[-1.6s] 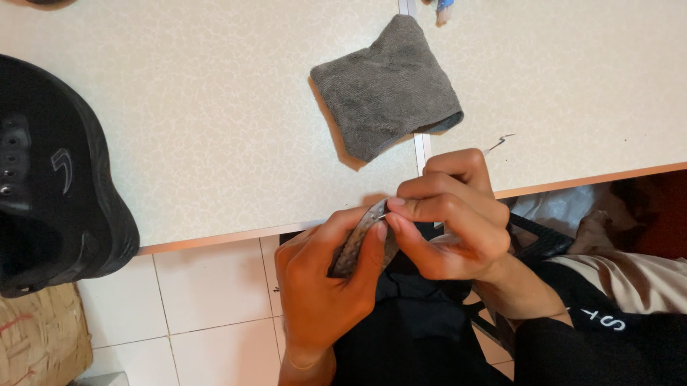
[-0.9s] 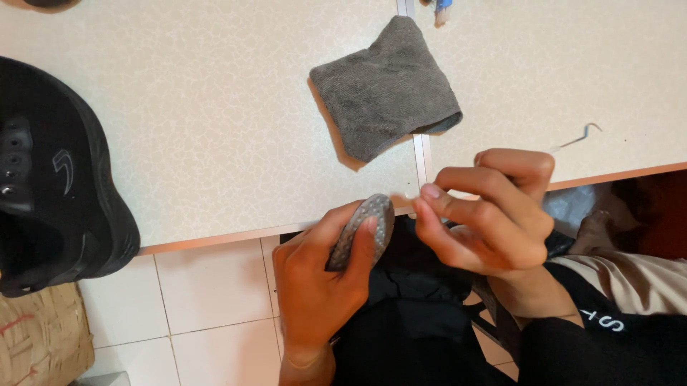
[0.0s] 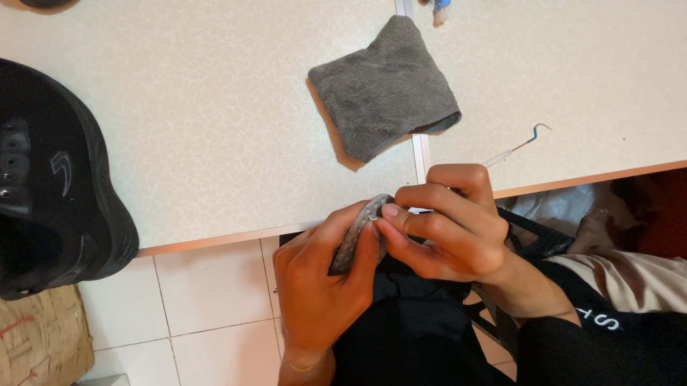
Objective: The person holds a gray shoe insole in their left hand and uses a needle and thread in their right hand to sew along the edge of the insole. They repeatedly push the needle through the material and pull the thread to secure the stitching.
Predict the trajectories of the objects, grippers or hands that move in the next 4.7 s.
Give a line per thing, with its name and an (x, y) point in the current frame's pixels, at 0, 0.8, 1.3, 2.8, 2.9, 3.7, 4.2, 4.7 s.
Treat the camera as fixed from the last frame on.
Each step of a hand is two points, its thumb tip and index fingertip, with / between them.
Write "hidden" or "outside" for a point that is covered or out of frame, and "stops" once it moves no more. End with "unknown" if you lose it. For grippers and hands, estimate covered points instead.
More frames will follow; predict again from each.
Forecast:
gray textured shoe insole: (353, 236) (348, 230) (350, 235) (351, 236) (350, 236) (352, 238) (353, 236) (374, 245)
thin metal hooked needle tool: (498, 159) (518, 186) (492, 164) (487, 164) (485, 165) (479, 172) (482, 173) (486, 173)
right hand: (379, 218)/(398, 221) (380, 215)/(392, 212) (376, 213)/(393, 215) (382, 200)/(388, 199) (381, 202)/(387, 201) (381, 201)/(389, 206) (386, 206)/(391, 209) (383, 204)/(391, 204)

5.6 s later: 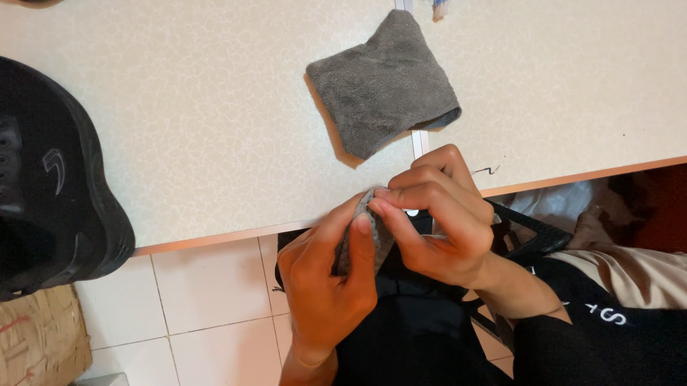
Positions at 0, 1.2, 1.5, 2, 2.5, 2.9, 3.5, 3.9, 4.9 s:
gray textured shoe insole: (361, 238) (379, 246) (380, 245) (380, 245) (385, 253) (387, 250) (383, 249) stops
thin metal hooked needle tool: (477, 173) (479, 168) (493, 166) (494, 170) (478, 161) (488, 164) (494, 166) (487, 169) (501, 162)
left hand: (362, 219)/(368, 195) (363, 221)/(380, 192) (363, 223)/(375, 195) (364, 225)/(377, 195) (367, 223)/(382, 205) (378, 238)/(383, 194) (372, 234)/(381, 194) (373, 233)/(378, 190) (367, 224)/(375, 215)
right hand: (376, 194)/(385, 199) (384, 199)/(392, 204) (386, 200)/(394, 205) (385, 201)/(395, 209) (387, 200)/(401, 211) (392, 197)/(400, 202) (390, 198)/(402, 204) (386, 199)/(398, 208) (388, 214)/(398, 214)

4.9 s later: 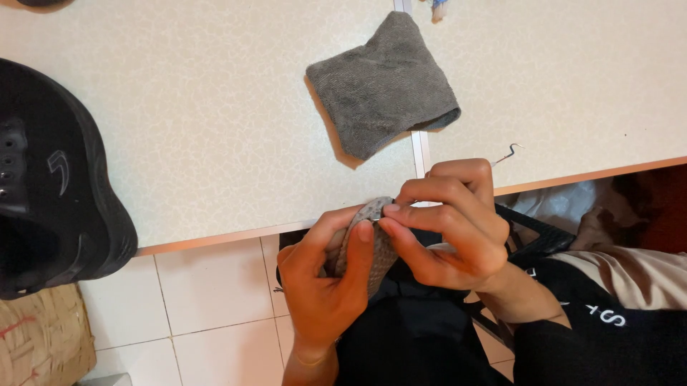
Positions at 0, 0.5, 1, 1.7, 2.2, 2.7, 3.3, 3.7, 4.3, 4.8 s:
thin metal hooked needle tool: (497, 162) (498, 164) (489, 163) (489, 164) (490, 166) (486, 166) (490, 169) (488, 169) (486, 167) (481, 167)

